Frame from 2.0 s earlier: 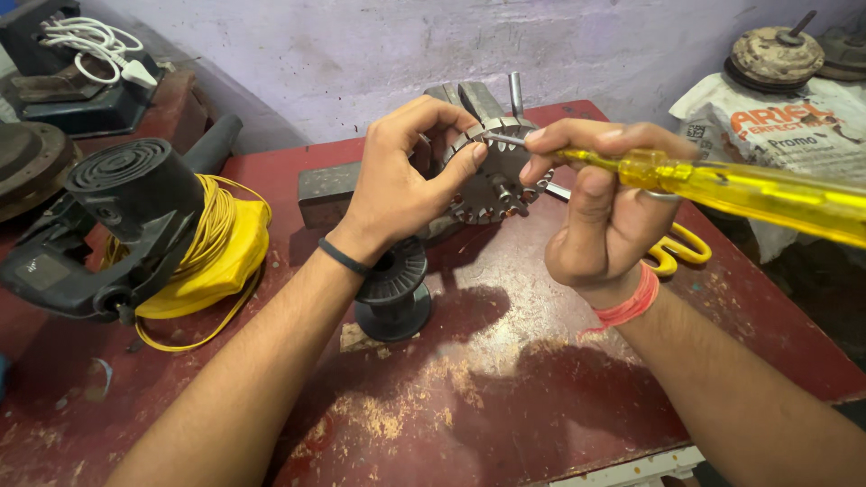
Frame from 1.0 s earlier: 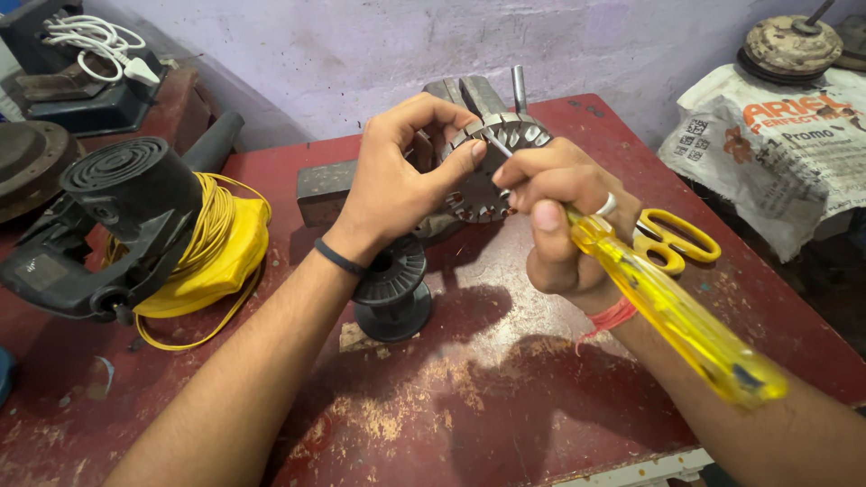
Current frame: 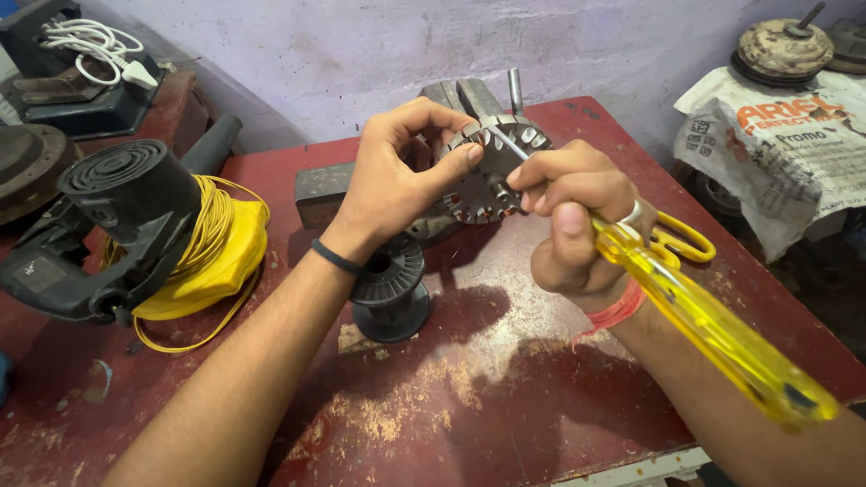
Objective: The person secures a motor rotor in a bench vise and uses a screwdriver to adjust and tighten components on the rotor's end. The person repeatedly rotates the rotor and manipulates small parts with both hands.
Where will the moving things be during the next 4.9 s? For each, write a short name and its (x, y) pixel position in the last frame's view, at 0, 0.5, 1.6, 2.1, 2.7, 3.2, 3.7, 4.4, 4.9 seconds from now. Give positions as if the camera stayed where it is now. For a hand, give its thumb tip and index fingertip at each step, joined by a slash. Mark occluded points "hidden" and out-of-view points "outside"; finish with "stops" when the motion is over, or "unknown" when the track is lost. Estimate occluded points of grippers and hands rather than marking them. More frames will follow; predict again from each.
yellow-handled screwdriver: (631, 254) (638, 251) (664, 247) (600, 253) (578, 241) (575, 251) (615, 252) (680, 73) (589, 150)
left hand: (477, 152)/(472, 137) (478, 155)/(473, 135) (475, 156)/(472, 137) (475, 154)/(472, 137) (478, 152)/(475, 132) (476, 153)/(473, 137) (478, 157)/(472, 135) (445, 140)/(462, 132) (435, 147)/(461, 134)
right hand: (570, 201)/(552, 191) (564, 198)/(546, 190) (592, 197)/(571, 194) (540, 194)/(527, 197) (526, 182)/(515, 187) (524, 192)/(515, 197) (556, 202)/(542, 198) (637, 59)/(623, 71) (586, 160)/(605, 167)

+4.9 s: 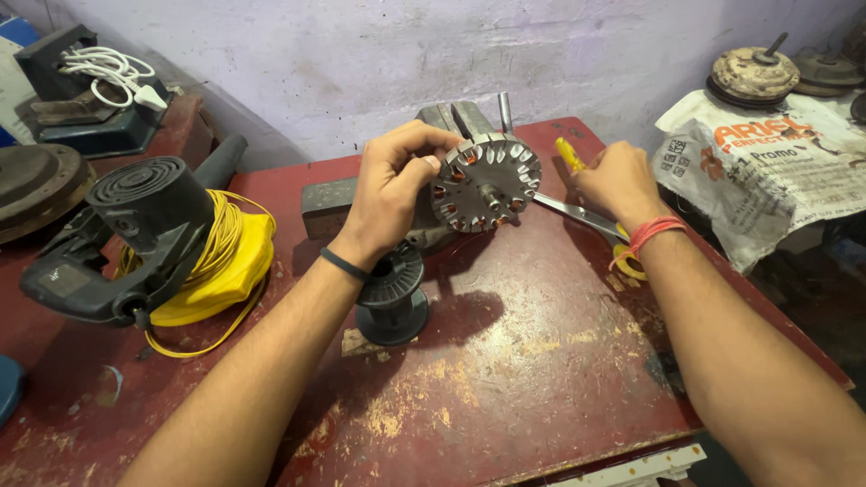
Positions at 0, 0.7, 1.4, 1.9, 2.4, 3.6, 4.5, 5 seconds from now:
yellow-handled screwdriver: (576, 166) (569, 186) stops
black plastic wire spool: (391, 291) (391, 291) (391, 291) (391, 291) (391, 291) (391, 291) (373, 296) (363, 276)
left hand: (431, 163)/(455, 151) (439, 167)/(459, 141) (444, 181)/(472, 152) (472, 193)/(466, 178) (454, 147)/(445, 149) (430, 167)/(462, 135) (380, 310)/(356, 258) (377, 299)/(348, 248)
right hand: (574, 176)/(592, 182) (544, 147)/(542, 142) (481, 185)/(475, 178) (488, 155)/(495, 146) (477, 165)/(493, 153) (463, 194)/(459, 181) (440, 264)/(443, 258) (434, 272)/(456, 271)

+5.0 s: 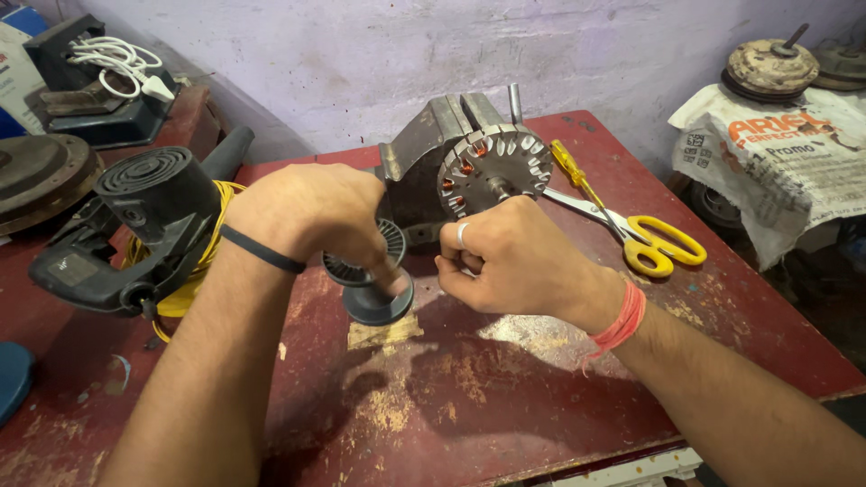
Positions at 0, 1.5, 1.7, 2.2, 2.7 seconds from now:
black plastic wire spool: (369, 269) (357, 283) stops
left hand: (384, 293)/(355, 241) (433, 152)/(482, 118) (426, 162)/(483, 126) (434, 150)/(479, 128) (429, 142)/(470, 129)
right hand: (441, 266)/(463, 265) (446, 254)/(465, 252) (452, 245)/(467, 246) stops

